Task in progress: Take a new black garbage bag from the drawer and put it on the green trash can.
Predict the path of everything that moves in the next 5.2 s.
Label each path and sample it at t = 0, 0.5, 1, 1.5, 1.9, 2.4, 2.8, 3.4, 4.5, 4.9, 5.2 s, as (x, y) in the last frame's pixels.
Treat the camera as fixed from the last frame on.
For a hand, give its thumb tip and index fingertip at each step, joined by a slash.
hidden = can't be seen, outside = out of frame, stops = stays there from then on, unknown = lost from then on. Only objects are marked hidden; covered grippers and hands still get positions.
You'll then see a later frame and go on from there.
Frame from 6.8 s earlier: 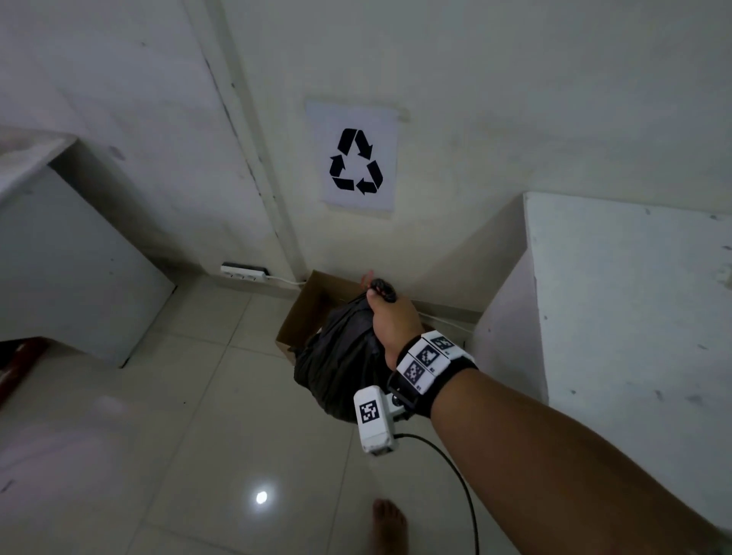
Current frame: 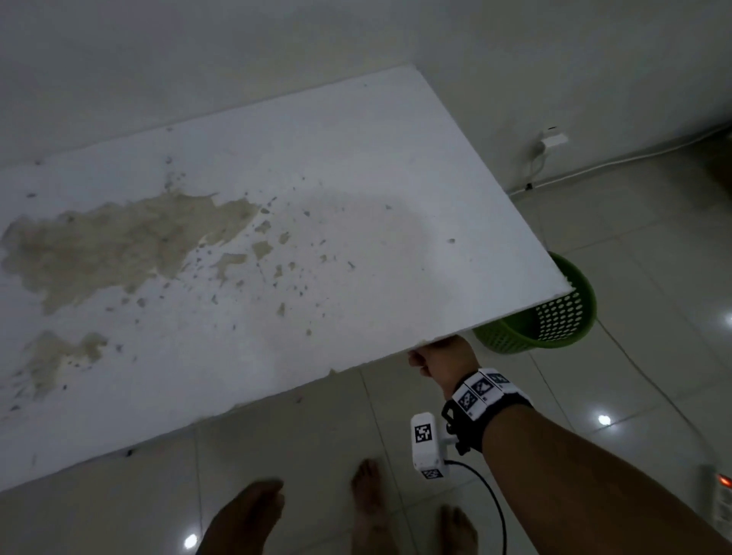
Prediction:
new empty black garbage bag: hidden (443, 374) (454, 367) (429, 414) (269, 462) (275, 377) (403, 391) outside outside outside outside
white desk drawer: hidden (439, 383) (444, 391) (446, 390) (433, 357) (427, 355) (422, 353) (416, 350) (416, 350) (416, 350) hidden

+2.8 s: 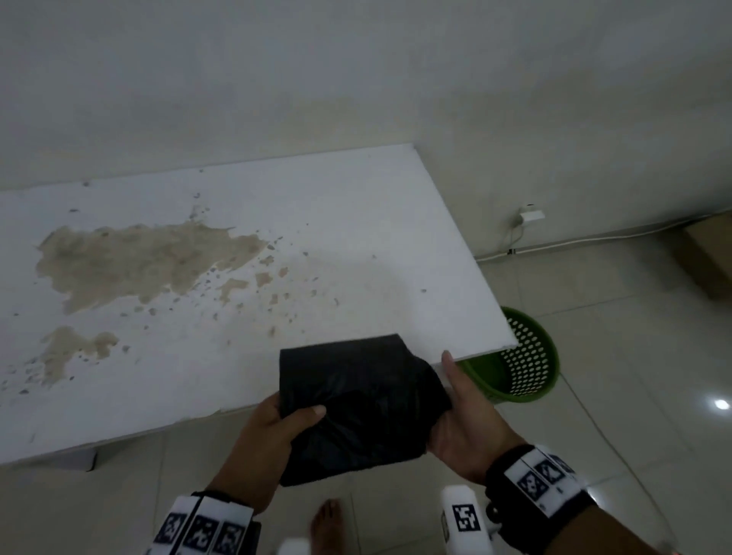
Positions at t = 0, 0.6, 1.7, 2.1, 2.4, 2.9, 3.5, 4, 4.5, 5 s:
new empty black garbage bag: (360, 406) (595, 398) (656, 371) outside outside outside outside (611, 311) (550, 362) (536, 366)
left hand: (321, 404)/(330, 383) (608, 432)/(582, 395) (708, 402)/(662, 376) outside outside outside (711, 210)/(717, 232) (559, 306)/(552, 324) (522, 340)/(522, 339) (525, 334)/(520, 330)
right hand: (436, 360)/(397, 364) (600, 449)/(599, 419) (700, 481)/(705, 471) outside outside outside outside (655, 304)/(646, 300) (567, 354)/(577, 332) (540, 339)/(543, 343)

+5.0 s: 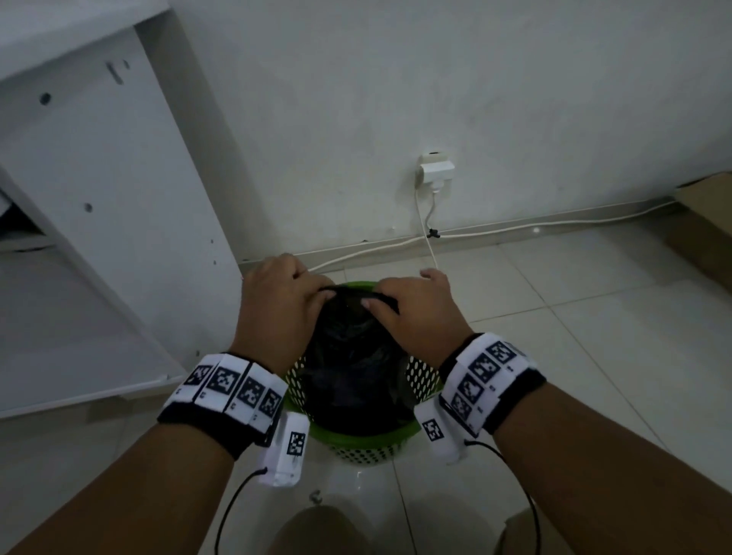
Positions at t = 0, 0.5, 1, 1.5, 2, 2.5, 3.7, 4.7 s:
new empty black garbage bag: (355, 357) (361, 331) (346, 324) (351, 331) (356, 350) (360, 362) (351, 339) (363, 362)
green perforated trash can: (359, 378) (359, 378) (359, 378) (359, 378) (359, 378) (363, 390) (353, 366) (362, 362)
left hand: (328, 287)/(327, 284) (347, 307)/(328, 319) (290, 317)/(303, 296) (305, 273)/(296, 282) (309, 339)/(294, 350) (292, 388)/(285, 409) (284, 377)/(299, 369) (268, 346)/(279, 352)
right hand: (365, 298)/(376, 310) (378, 284)/(363, 295) (398, 290)/(402, 276) (377, 251)/(398, 267) (408, 325)/(436, 339) (431, 368)/(455, 376) (423, 338)/(418, 348) (448, 339)/(439, 335)

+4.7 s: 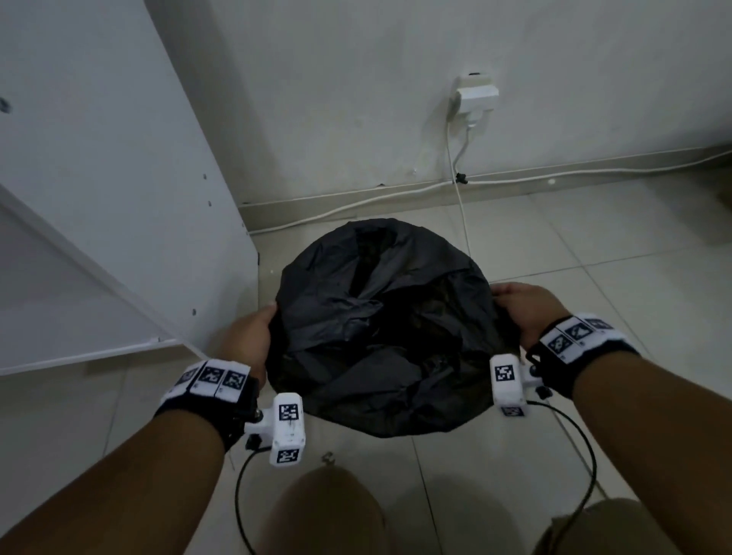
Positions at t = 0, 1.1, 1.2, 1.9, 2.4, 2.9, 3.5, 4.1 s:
new empty black garbage bag: (387, 326) (388, 342) (387, 337) (387, 313) (393, 304) stops
green perforated trash can: (387, 326) (387, 324) (386, 321) (387, 301) (393, 301) (390, 300) (386, 309) (386, 309)
left hand: (277, 304)/(290, 311) (358, 387)/(341, 363) (354, 378)/(340, 367) (350, 337)/(334, 355) (388, 369)/(368, 357) (368, 374)/(346, 366) (373, 402)/(395, 394) (384, 388)/(384, 401)
right hand: (488, 303)/(478, 298) (461, 345)/(453, 373) (454, 353)/(446, 360) (444, 340)/(445, 342) (423, 369)/(425, 380) (417, 362)/(415, 385) (397, 380)/(389, 387) (403, 393)/(397, 401)

